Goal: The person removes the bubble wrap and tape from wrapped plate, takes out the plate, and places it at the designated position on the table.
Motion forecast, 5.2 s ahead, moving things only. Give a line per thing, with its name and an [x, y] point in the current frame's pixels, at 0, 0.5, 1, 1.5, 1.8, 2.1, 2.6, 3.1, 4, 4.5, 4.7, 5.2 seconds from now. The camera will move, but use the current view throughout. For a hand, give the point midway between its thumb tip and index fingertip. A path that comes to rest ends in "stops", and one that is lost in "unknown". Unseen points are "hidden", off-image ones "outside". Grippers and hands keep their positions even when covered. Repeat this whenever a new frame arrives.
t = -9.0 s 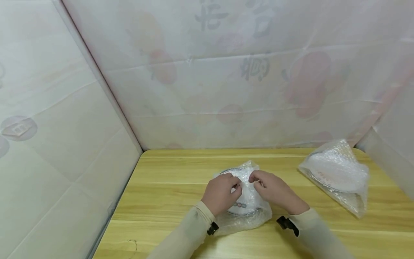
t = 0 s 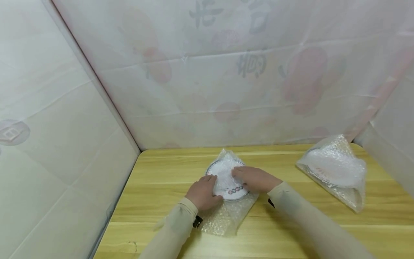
left hand: [225, 188] [225, 194] [226, 196] [225, 190] [226, 187] [225, 187] [223, 186] [230, 192] [233, 194] stops
right hand: [244, 180] [244, 183] [241, 185] [242, 187] [242, 188] [245, 186] [250, 179] [252, 174] [251, 178] [262, 176] stops

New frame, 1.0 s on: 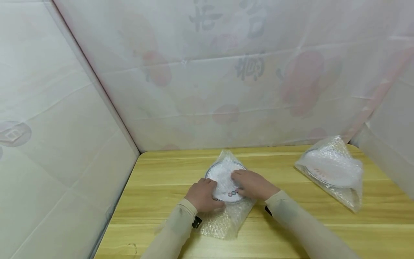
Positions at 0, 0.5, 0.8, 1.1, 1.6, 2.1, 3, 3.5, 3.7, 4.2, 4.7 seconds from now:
left hand: [226, 197] [225, 191] [225, 188] [225, 188] [223, 187] [230, 193] [233, 194] [232, 195] [232, 194] [233, 195] [230, 192]
right hand: [241, 186] [242, 188] [242, 189] [244, 187] [249, 180] [251, 175] [250, 179] [261, 177] stops

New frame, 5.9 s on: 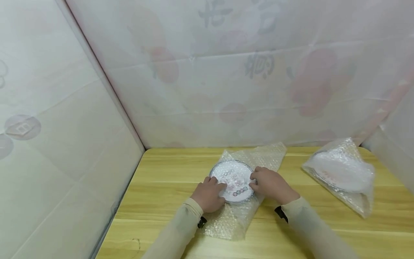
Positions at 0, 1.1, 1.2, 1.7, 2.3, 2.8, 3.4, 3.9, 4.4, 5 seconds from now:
clear bubble wrap sheet: [233, 191] [233, 191] [233, 192] [233, 192] [231, 191] [228, 191] [224, 190] stops
left hand: [231, 193] [225, 196] [225, 196] [223, 194] [217, 185] [204, 176] [191, 173] [188, 178] [208, 180] [214, 191]
right hand: [258, 186] [252, 196] stops

